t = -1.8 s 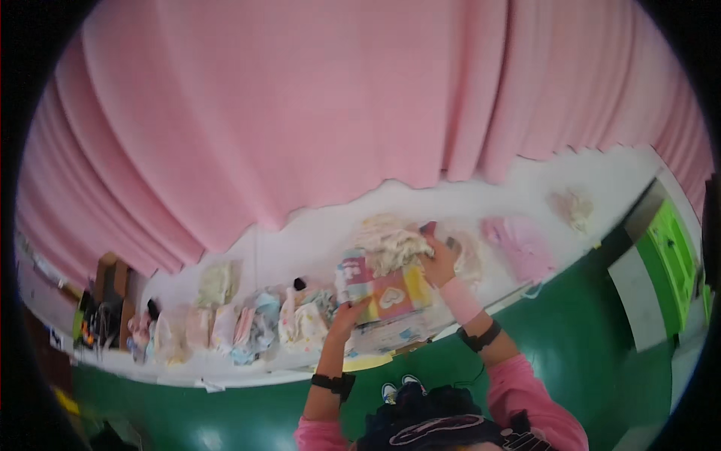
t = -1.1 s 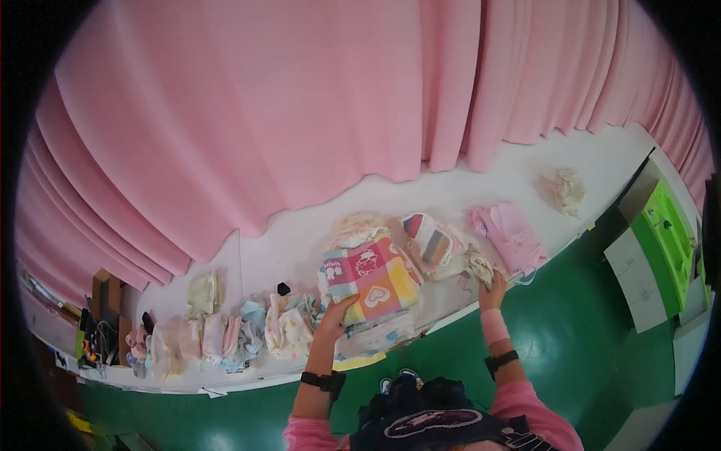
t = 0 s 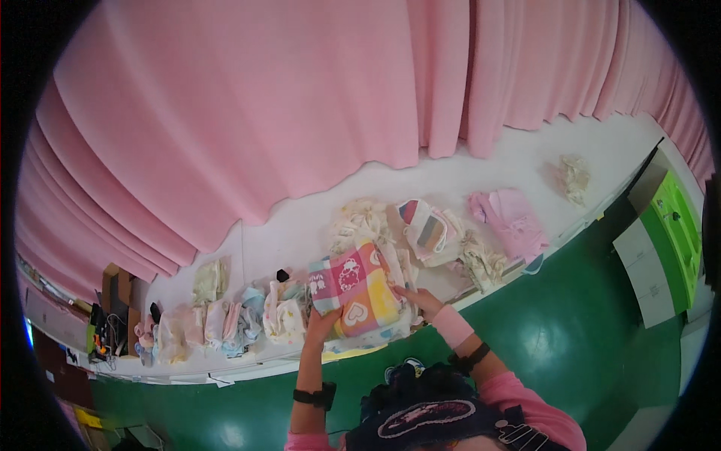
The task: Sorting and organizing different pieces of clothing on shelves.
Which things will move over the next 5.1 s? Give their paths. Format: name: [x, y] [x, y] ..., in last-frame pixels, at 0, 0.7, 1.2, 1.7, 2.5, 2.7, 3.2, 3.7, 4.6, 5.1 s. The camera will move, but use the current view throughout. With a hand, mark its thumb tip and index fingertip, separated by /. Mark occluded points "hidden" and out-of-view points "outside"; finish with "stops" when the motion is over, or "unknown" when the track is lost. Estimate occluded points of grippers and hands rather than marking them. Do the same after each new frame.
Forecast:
pink and yellow checkered towel stack: [356, 293] [381, 336] [378, 417] [352, 420] [258, 401] [252, 381] [272, 362] [262, 365] hidden hidden
left hand: [341, 310]/[333, 299] [363, 350]/[362, 343] [366, 420]/[369, 412] [343, 423]/[346, 415] [260, 403]/[264, 399] [251, 378]/[253, 374] [269, 353]/[262, 346] [259, 361]/[249, 352] unknown
right hand: [399, 288]/[397, 295] [424, 332]/[420, 325] [419, 403]/[417, 397] [394, 404]/[392, 397] [294, 390]/[297, 383] [284, 368]/[287, 361] [290, 339]/[296, 330] [281, 356]/[285, 348] [380, 317]/[384, 312] [382, 320]/[386, 312]

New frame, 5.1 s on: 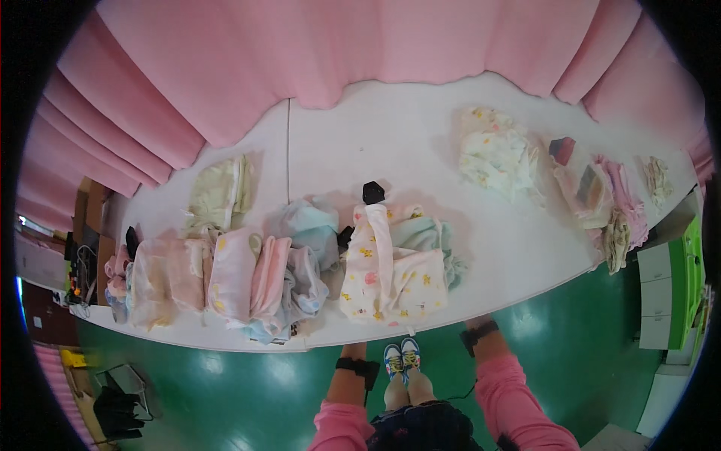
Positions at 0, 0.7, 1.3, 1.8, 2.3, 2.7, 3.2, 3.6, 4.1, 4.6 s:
yellow and blue checkered towel stack: hidden [428, 389] [635, 351] [538, 236] stops
white striped cloth stack with blue prints: hidden hidden hidden [511, 297] [517, 261] stops
folded pink garment: [625, 201] [625, 201] [625, 201] [625, 201] [625, 201] [625, 201] [618, 201] [635, 185] stops
right hand: [458, 286]/[462, 276] [466, 381]/[474, 361] [617, 322]/[622, 296] [558, 247]/[556, 242] [570, 381]/[570, 381] [629, 330]/[629, 329] [616, 198]/[612, 204] [638, 185]/[636, 184] [645, 238]/[645, 229] [590, 246]/[580, 248]

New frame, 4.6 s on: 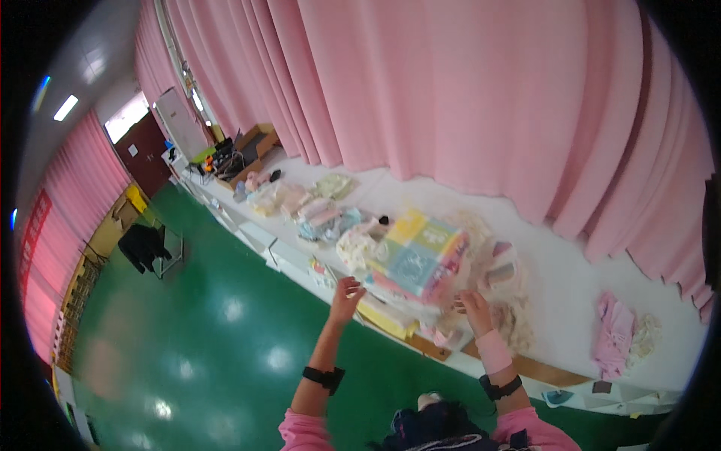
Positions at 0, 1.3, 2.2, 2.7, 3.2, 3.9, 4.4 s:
yellow and blue checkered towel stack: [417, 254] [371, 260] [281, 277] hidden hidden [315, 262] [315, 262]
white striped cloth stack with blue prints: [415, 304] [415, 304] [415, 304] [415, 304] [415, 304] [415, 304] [423, 291]
left hand: [363, 289]/[354, 278] [348, 258]/[360, 243] [275, 275]/[281, 282] [320, 254]/[323, 257] [301, 289]/[302, 289] [368, 299]/[374, 298] [376, 302]/[380, 305]
right hand: [462, 295]/[459, 295] [397, 293]/[423, 281] [286, 292]/[302, 291] [338, 277]/[348, 277] [317, 329]/[322, 329] [451, 340]/[459, 344] [448, 316]/[462, 321]

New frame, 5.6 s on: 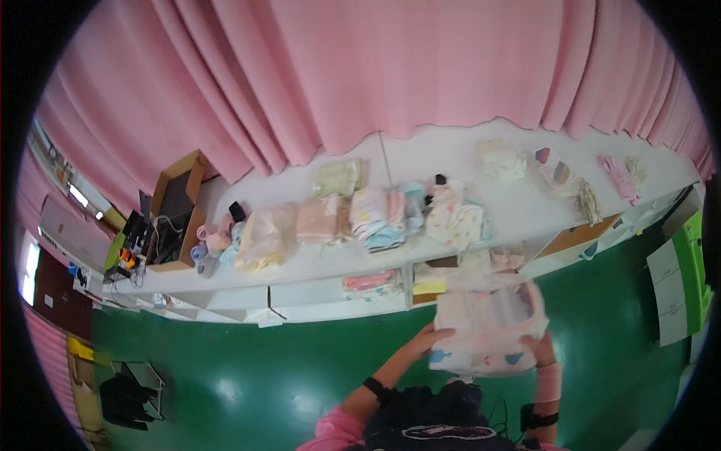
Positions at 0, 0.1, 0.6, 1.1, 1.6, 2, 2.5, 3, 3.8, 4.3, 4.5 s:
white striped cloth stack with blue prints: [487, 327] [457, 336] [335, 302] hidden hidden hidden [377, 280] stops
left hand: [452, 333]/[451, 324] [425, 342]/[426, 333] [309, 297]/[309, 293] [324, 282]/[327, 280] [323, 284]/[326, 283] [330, 296]/[332, 294] [321, 358]/[323, 359] [392, 362]/[394, 361] [452, 310]/[453, 312] [508, 289]/[505, 291] [528, 287]/[525, 288]
right hand: [522, 341]/[530, 318] [495, 349]/[502, 327] [362, 288]/[374, 274] [388, 285]/[394, 272] [377, 282]/[382, 270] [401, 318]/[406, 307] [462, 449]/[455, 450] [517, 389]/[516, 389] [576, 321]/[575, 320] [585, 234]/[584, 232] [597, 238]/[595, 237]

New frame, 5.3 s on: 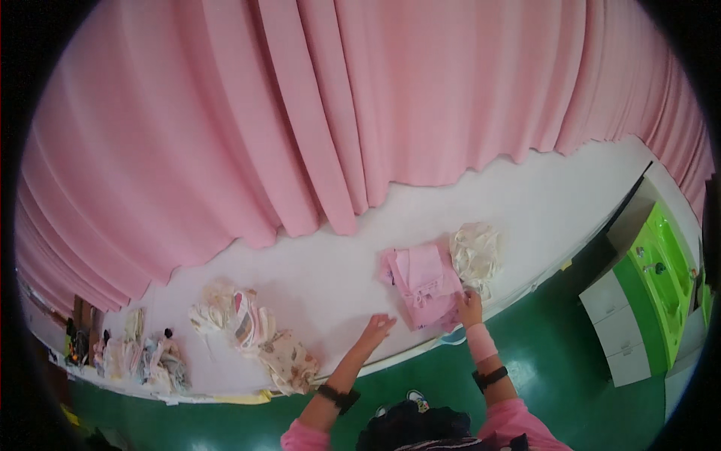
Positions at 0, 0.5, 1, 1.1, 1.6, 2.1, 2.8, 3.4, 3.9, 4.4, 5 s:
folded pink garment: [425, 284] [407, 297] [391, 319] [388, 326] [310, 389] outside [181, 443] [183, 424] [195, 395] [198, 385] [200, 387]
left hand: [392, 322]/[386, 316] [402, 295]/[397, 297] [382, 318]/[378, 311] [378, 325]/[373, 319] [292, 415]/[282, 399] outside [154, 449]/[157, 445] [152, 423]/[154, 419] [163, 400]/[166, 394] [166, 394]/[168, 389] [170, 396]/[171, 391]
right hand: [457, 295]/[467, 291] [428, 305]/[441, 298] [430, 301]/[422, 308] [428, 301]/[415, 311] [319, 397]/[314, 377] outside [165, 444]/[166, 437] [166, 426]/[170, 418] [177, 402]/[178, 391] [178, 393]/[182, 384] [179, 402]/[176, 393]

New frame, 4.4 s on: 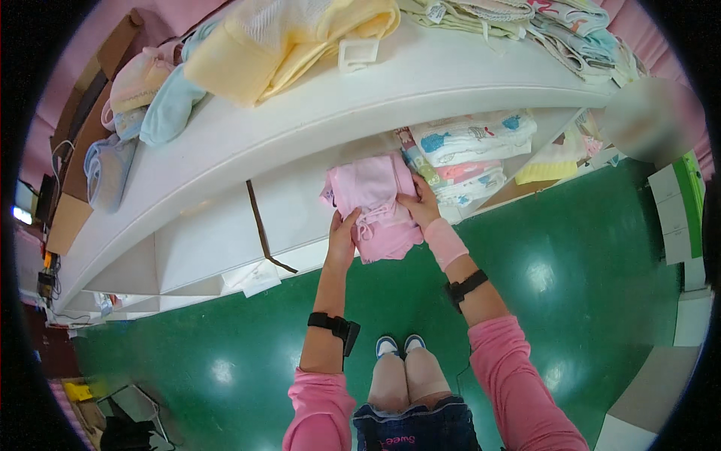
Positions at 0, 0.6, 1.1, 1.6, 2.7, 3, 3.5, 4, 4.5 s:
left hand: [356, 210]/[354, 199] [334, 231]/[328, 222] [312, 444]/[313, 441] [244, 373]/[251, 369] unknown
right hand: [396, 198]/[406, 175] [402, 221]/[410, 191] [574, 402]/[576, 397] unknown

